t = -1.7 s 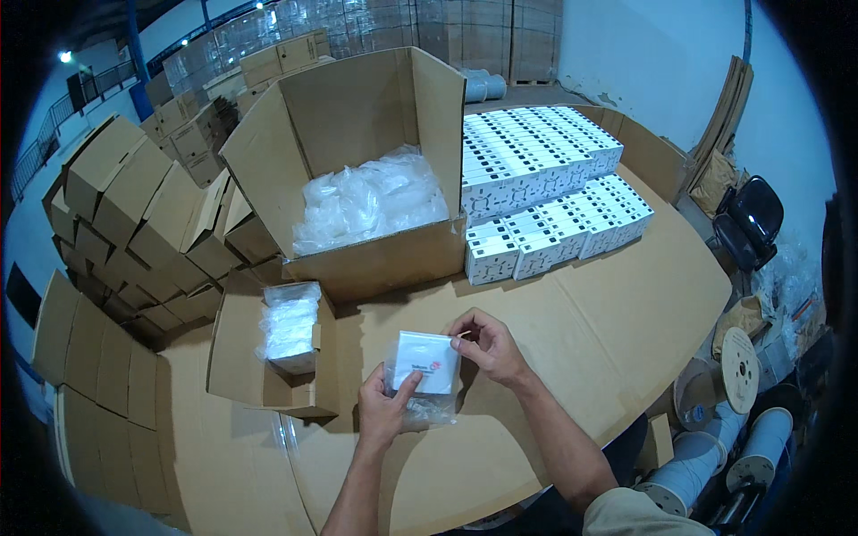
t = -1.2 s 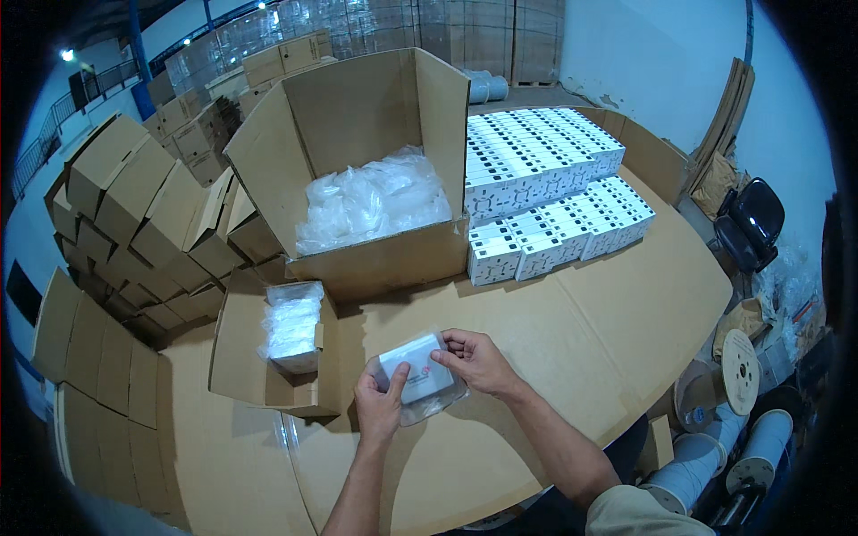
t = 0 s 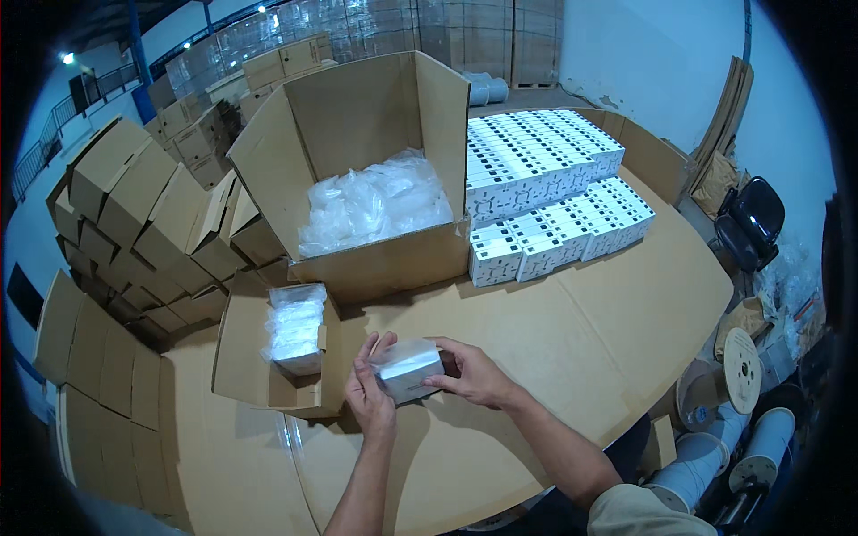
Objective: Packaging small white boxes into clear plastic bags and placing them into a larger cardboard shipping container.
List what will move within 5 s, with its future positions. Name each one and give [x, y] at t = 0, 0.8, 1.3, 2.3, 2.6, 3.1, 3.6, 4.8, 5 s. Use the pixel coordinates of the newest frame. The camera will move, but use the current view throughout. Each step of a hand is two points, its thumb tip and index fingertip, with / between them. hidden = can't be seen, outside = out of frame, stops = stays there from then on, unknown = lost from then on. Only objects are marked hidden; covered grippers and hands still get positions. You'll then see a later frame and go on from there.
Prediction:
white box in clear plastic bag: [409, 371] [421, 380] [419, 378] [425, 378] [425, 378] [419, 379] [425, 375] [295, 356] [290, 357]
left hand: [357, 360]/[376, 336] [407, 373]/[407, 369] [402, 366]/[389, 370] [406, 378]/[395, 364] [416, 384]/[413, 365] [420, 381]/[405, 361] [426, 386]/[405, 362] [425, 465]/[401, 433] [424, 465]/[401, 433]
right hand: [425, 381]/[420, 341] [437, 369]/[428, 361] [438, 361]/[442, 353] [441, 378]/[432, 361] [441, 380]/[432, 361] [445, 379]/[435, 358] [448, 371]/[442, 354] [335, 358]/[318, 340] [333, 361]/[310, 348]

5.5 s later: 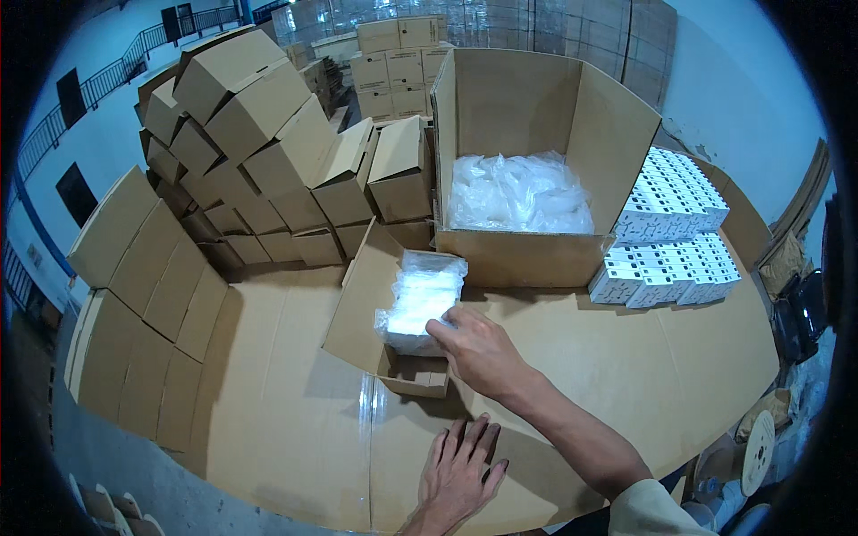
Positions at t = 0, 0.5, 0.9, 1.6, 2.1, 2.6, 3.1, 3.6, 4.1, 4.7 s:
small white box with red logo: hidden hidden hidden [697, 228] [689, 229] [698, 250] [657, 295] [549, 330] [543, 311] [546, 325]
left hand: [504, 463]/[492, 427] [503, 463]/[492, 428] [512, 422]/[509, 382] [527, 340]/[523, 311] [528, 338]/[521, 310] [517, 343]/[512, 312] [523, 337]/[517, 312] [513, 317]/[508, 310] [513, 323]/[500, 304] [516, 340]/[514, 321]
right hand: [446, 343]/[432, 329] [438, 351]/[436, 328] [562, 366]/[566, 317] [686, 244]/[697, 213] [693, 239]/[700, 217] [704, 259]/[707, 244] [657, 308]/[665, 289] [559, 348]/[565, 326] stops

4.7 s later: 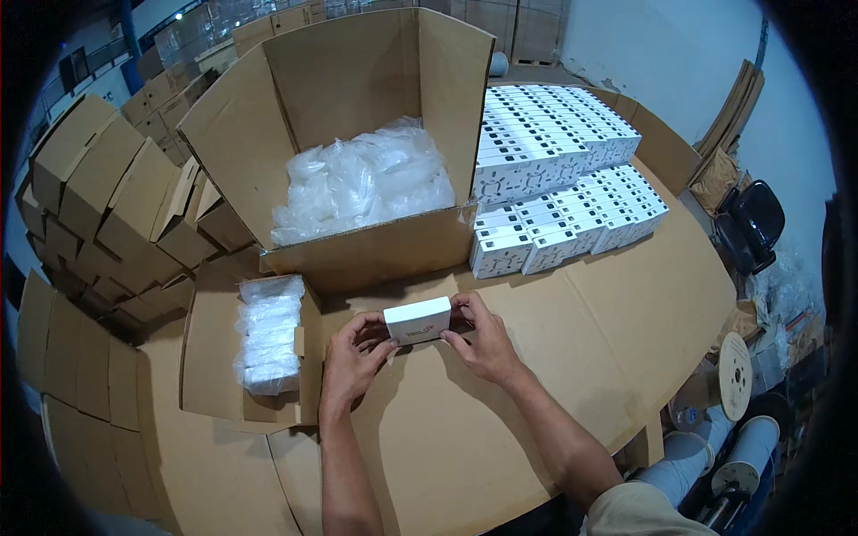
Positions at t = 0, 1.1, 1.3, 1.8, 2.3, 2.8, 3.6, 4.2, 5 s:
clear plastic bag: hidden hidden [388, 150] [390, 117] [374, 96] [452, 353] [432, 376] [429, 390] [430, 373]
left hand: [396, 342]/[389, 320] [388, 184]/[380, 170] [383, 176]/[379, 167] [368, 123]/[365, 116] [349, 127]/[341, 120] [433, 390]/[423, 389] [404, 357]/[406, 360] [412, 373]/[404, 384] [424, 375]/[404, 357]
right hand: [447, 332]/[453, 306] [469, 326]/[458, 294] [466, 328]/[453, 300] [466, 329]/[453, 302] [475, 326]/[466, 300] [461, 360]/[465, 338] [458, 357]/[461, 357] [445, 363]/[452, 364] [453, 359]/[460, 347]

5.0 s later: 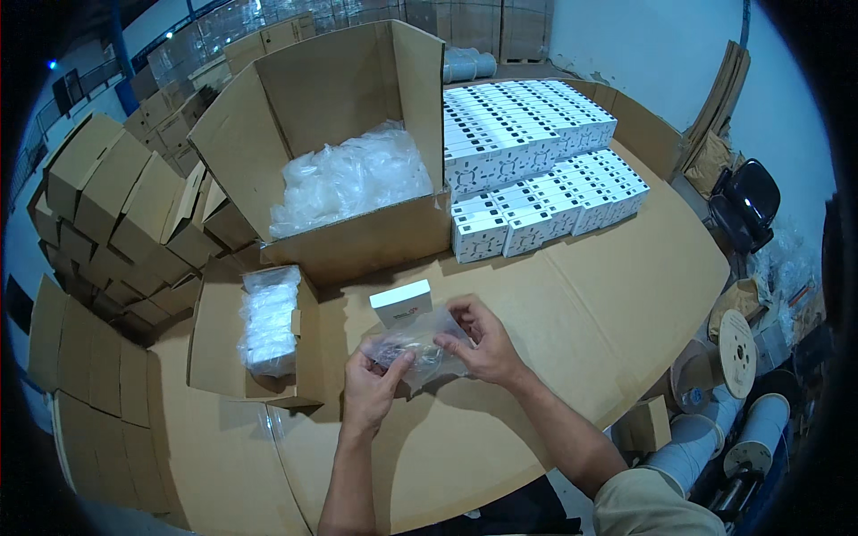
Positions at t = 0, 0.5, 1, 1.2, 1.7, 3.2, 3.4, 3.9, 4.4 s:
clear plastic bag: [417, 350] [428, 362] [420, 347] [399, 341] [402, 350] [421, 351] [413, 359] [419, 358] [422, 363]
left hand: [411, 352]/[393, 337] [417, 356]/[413, 348] [383, 341]/[388, 343] [360, 339]/[366, 339] [355, 341]/[355, 333] [394, 342]/[394, 351] [370, 339]/[379, 352] [373, 340]/[381, 342] [382, 339]/[390, 339]
right hand: [437, 335]/[443, 324] [440, 363]/[447, 356] [449, 324]/[459, 310] [428, 369]/[431, 355] [442, 353]/[441, 351] [468, 318]/[463, 323] [449, 325]/[446, 334] [450, 315]/[445, 319] [436, 334]/[437, 318]

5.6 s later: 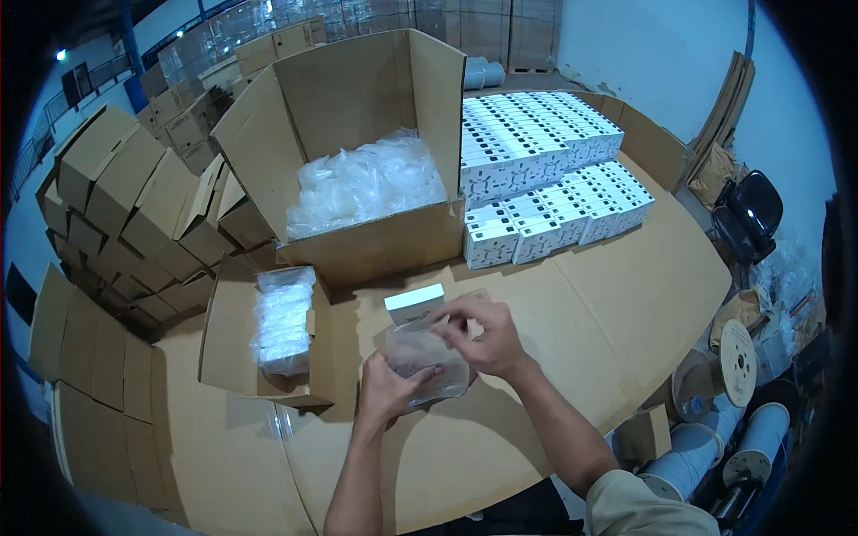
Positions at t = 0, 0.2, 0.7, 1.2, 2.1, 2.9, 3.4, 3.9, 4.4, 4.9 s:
small white box with red logo: [416, 306] [416, 306] [419, 304] [453, 261] [431, 307] [430, 333] [406, 327] [414, 342] [418, 355] [414, 343]
clear plastic bag: [425, 359] [423, 355] [424, 354] [422, 355] [423, 362] [430, 361] [409, 349] [416, 346] [418, 349] [412, 338]
left hand: [438, 371]/[416, 345] [435, 365]/[413, 342] [436, 365]/[412, 345] [433, 366]/[409, 343] [430, 360]/[408, 342] [426, 350]/[412, 340] [396, 332]/[389, 331] [396, 329]/[393, 329] [380, 326]/[395, 325] [408, 340]/[388, 311]
right hand: [434, 343]/[428, 333] [473, 284]/[462, 269] [442, 308]/[438, 280] [478, 280]/[490, 267] [463, 303]/[473, 288] [454, 314]/[460, 301] [441, 322]/[439, 313] [435, 319]/[426, 313] [440, 315]/[427, 313] [430, 349]/[428, 294]

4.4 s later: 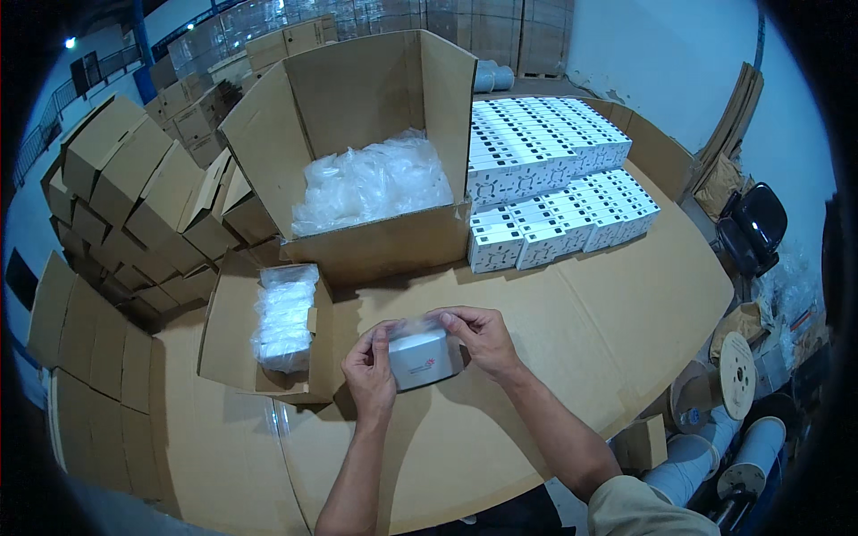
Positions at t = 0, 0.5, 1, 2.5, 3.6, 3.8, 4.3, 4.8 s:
small white box with red logo: [418, 358] [414, 345] [417, 345] [419, 349] [422, 348] [419, 350] [420, 351] [387, 309]
clear plastic bag: [418, 351] [413, 340] [416, 343] [417, 344] [422, 348] [419, 350] [420, 351] [381, 308]
left hand: [381, 327]/[396, 327] [408, 342]/[389, 312] [408, 346]/[407, 333] [390, 332]/[377, 347] [421, 355]/[414, 334] [422, 354]/[410, 332] [423, 357]/[410, 332] [435, 449]/[400, 409]
right hand: [442, 318]/[428, 315] [430, 352]/[429, 297] [434, 344]/[425, 332] [440, 348]/[430, 332] [440, 348]/[432, 325] [443, 350]/[433, 328] [443, 351]/[436, 335] [417, 323]/[415, 303]

